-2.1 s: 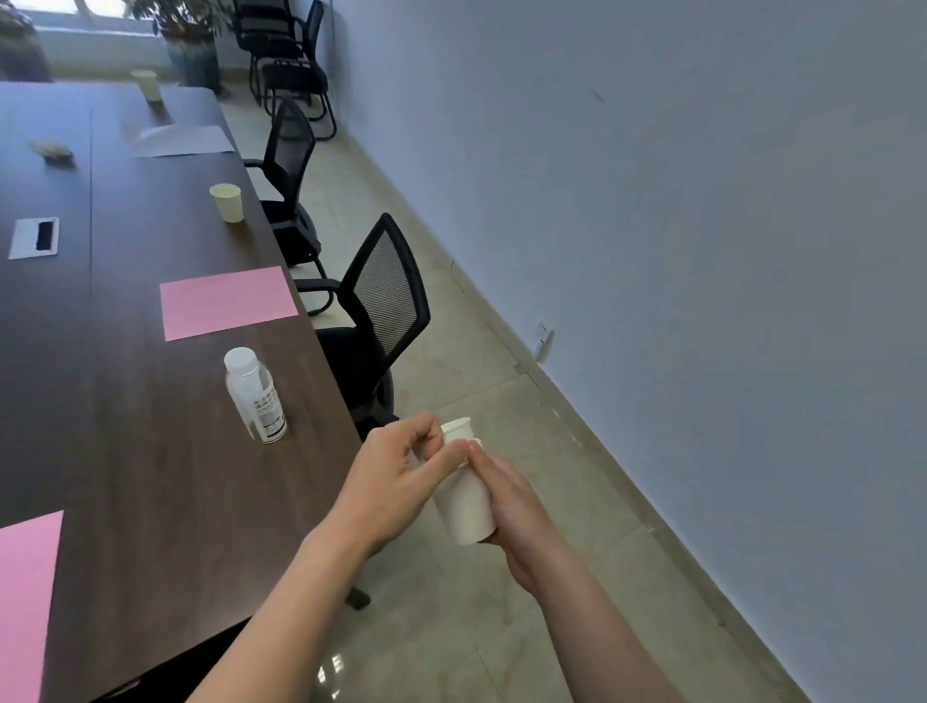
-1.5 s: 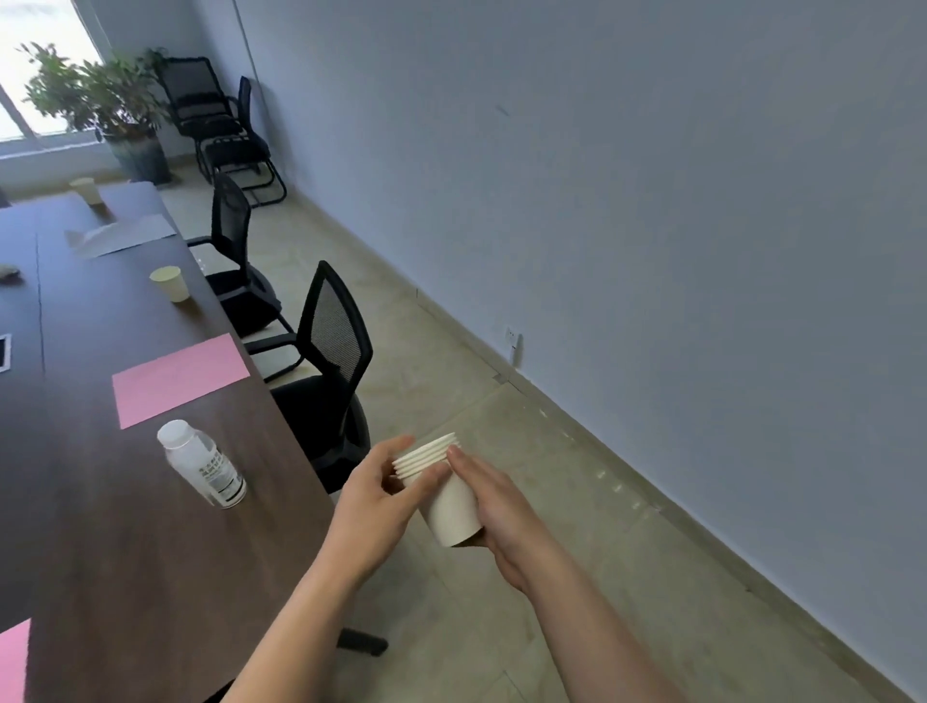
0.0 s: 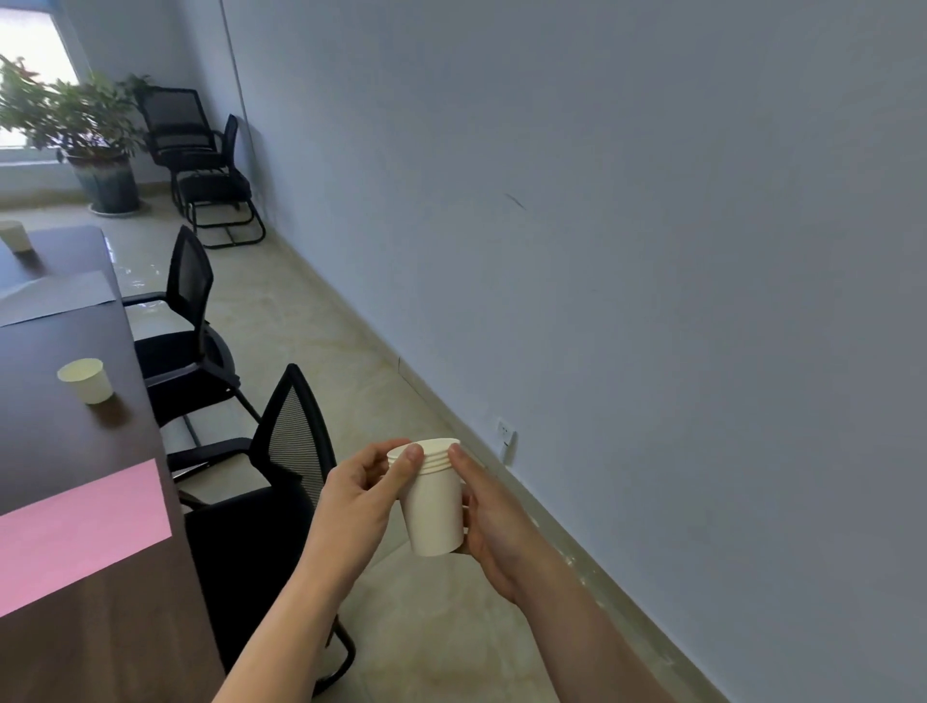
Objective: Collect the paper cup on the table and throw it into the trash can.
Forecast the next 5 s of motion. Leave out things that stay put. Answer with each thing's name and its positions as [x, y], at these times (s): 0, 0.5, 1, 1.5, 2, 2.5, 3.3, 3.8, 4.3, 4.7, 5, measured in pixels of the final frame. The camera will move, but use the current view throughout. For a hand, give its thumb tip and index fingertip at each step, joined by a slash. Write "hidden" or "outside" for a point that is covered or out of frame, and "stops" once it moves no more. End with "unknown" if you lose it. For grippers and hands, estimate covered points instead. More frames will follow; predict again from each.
stack of paper cups: [430, 499] [464, 387] [456, 352] [401, 287] [332, 266] [287, 233] [213, 238] [137, 272] [111, 298] [120, 301] [128, 300]
paper cup: [87, 381] [87, 381] [87, 381] [87, 381] [87, 381] [87, 381] [87, 381] [87, 381] [87, 381] [53, 386] [53, 391]
left hand: [412, 446]/[419, 439] [443, 352]/[444, 353] [442, 315]/[437, 317] [392, 256]/[385, 262] [317, 233]/[314, 244] [268, 215]/[266, 220] [196, 221]/[185, 229] [95, 289]/[93, 304] [123, 366]/[116, 387] [92, 377]/[81, 381] [100, 388]/[84, 385]
right hand: [447, 441]/[422, 454] [471, 346]/[448, 363] [461, 316]/[442, 333] [407, 261]/[393, 273] [333, 242]/[321, 258] [284, 212]/[277, 224] [199, 218]/[196, 237] [119, 256]/[122, 276] [92, 283]/[99, 303] [103, 289]/[110, 304] [115, 288]/[117, 301]

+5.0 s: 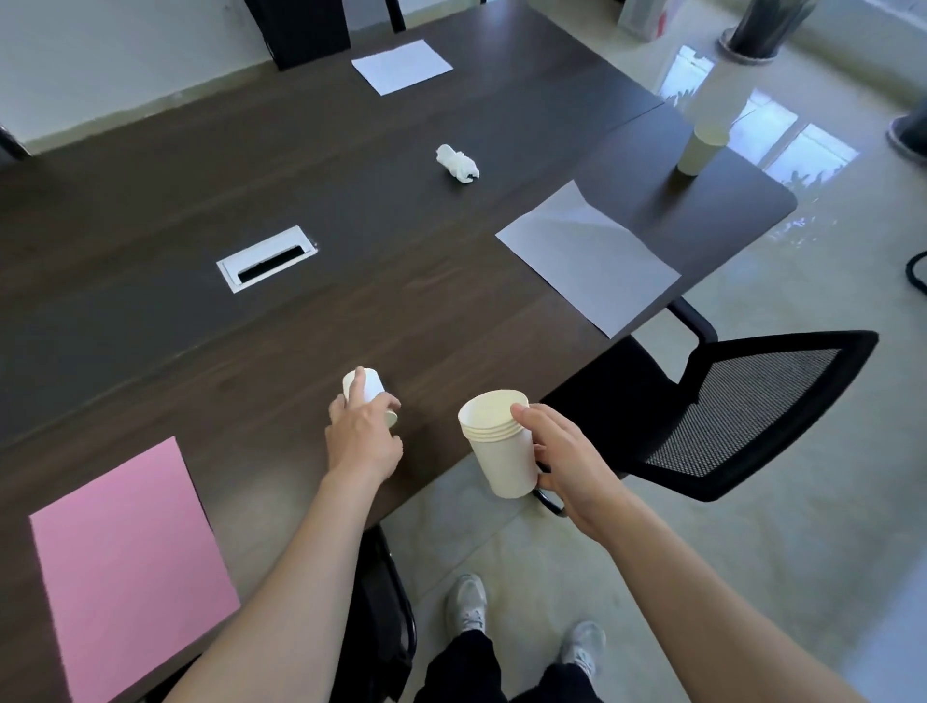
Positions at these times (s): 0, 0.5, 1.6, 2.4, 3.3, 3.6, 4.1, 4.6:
stack of paper cups: [500, 444] [541, 453] [791, 478] outside outside outside outside outside
paper cup: [368, 393] [441, 394] [785, 425] hidden hidden hidden hidden hidden
left hand: [384, 443]/[392, 416] [456, 403]/[424, 379] [884, 488]/[796, 365] outside outside outside outside outside
right hand: [515, 412]/[499, 421] [556, 420]/[536, 433] [844, 406]/[769, 417] outside outside outside outside outside

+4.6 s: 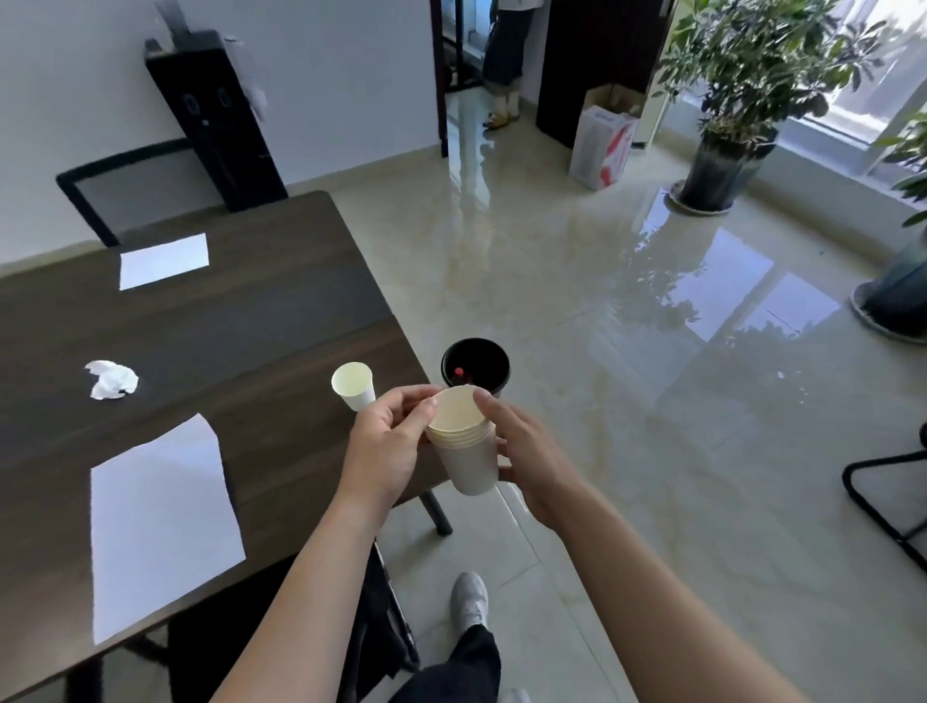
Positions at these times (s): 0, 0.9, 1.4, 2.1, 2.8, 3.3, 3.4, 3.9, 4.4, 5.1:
stack of paper cups: [465, 441] [409, 345] [449, 333] [521, 273] [523, 244] [486, 211] [478, 210] [464, 245] [482, 326] [479, 341]
paper cup: [353, 386] [350, 389] [392, 287] [511, 254] hidden hidden hidden hidden hidden hidden
left hand: [428, 398]/[441, 390] [390, 388]/[374, 393] [393, 285]/[388, 280] [540, 235]/[519, 255] [539, 200]/[514, 215] [490, 180]/[474, 187] [481, 178]/[466, 188] [459, 232]/[453, 226] [475, 315]/[472, 316] [464, 294]/[455, 300]
right hand: [477, 390]/[457, 405] [403, 299]/[397, 318] [445, 279]/[438, 304] [519, 232]/[510, 263] [526, 208]/[515, 234] [487, 189]/[479, 197] [478, 190]/[472, 195] [466, 229]/[462, 232] [479, 309]/[482, 311] [476, 291]/[477, 300]

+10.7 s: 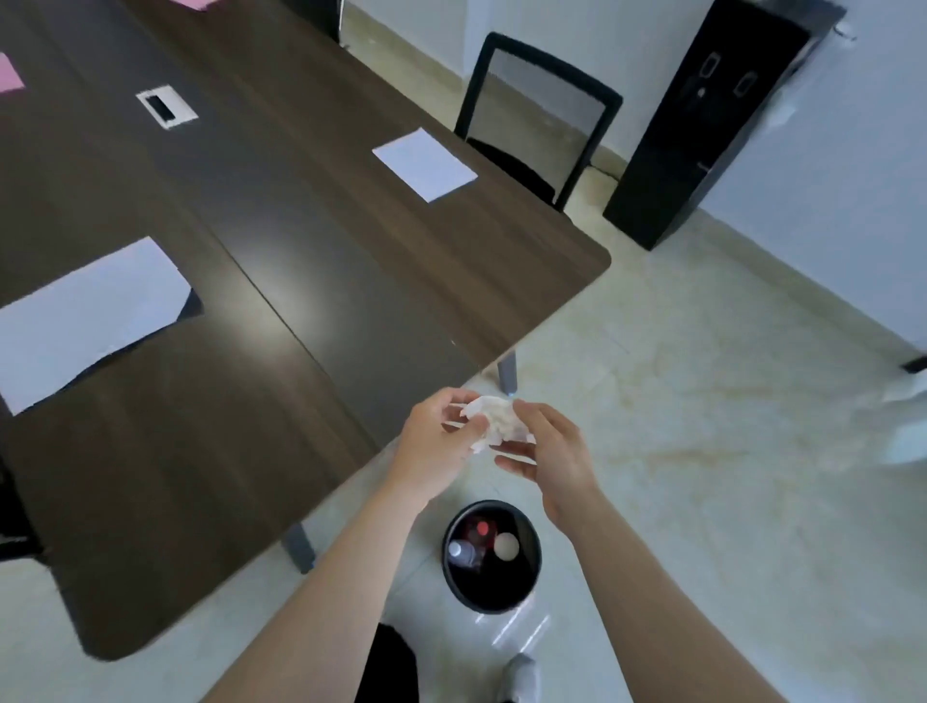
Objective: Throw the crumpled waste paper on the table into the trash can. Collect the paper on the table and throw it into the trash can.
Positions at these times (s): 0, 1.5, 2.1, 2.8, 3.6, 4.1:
crumpled white paper: [495, 422] [518, 585] [518, 585] hidden hidden hidden
left hand: [483, 422]/[484, 409] [689, 445]/[671, 410] outside [850, 183]/[803, 165] [820, 86]/[796, 80] [816, 51]/[794, 46]
right hand: [512, 410]/[502, 416] [718, 453]/[700, 435] outside outside/[898, 198] [907, 67]/[866, 88] [885, 28]/[849, 45]

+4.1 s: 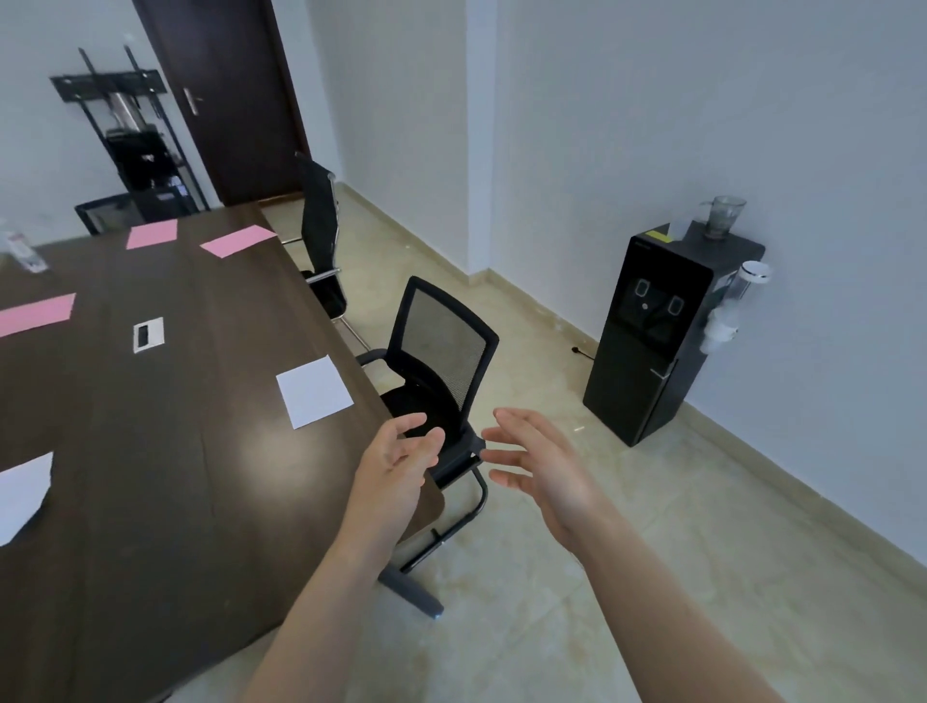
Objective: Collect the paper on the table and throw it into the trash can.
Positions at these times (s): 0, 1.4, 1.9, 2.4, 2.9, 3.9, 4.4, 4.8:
small white paper sheet: [314, 391] [314, 391] [314, 391] [314, 391] [316, 390] [365, 306] [422, 226] [473, 187]
left hand: [432, 427]/[429, 413] [346, 304]/[341, 306] [381, 304]/[373, 313] [337, 336]/[322, 352] [317, 390]/[286, 409] [364, 314]/[361, 311] [420, 226]/[426, 224] [471, 187]/[477, 182]
right hand: [497, 412]/[488, 413] [369, 297]/[367, 304] [409, 289]/[407, 297] [390, 313]/[390, 322] [365, 343]/[370, 351] [391, 304]/[387, 302] [450, 228]/[445, 223] [496, 196]/[490, 189]

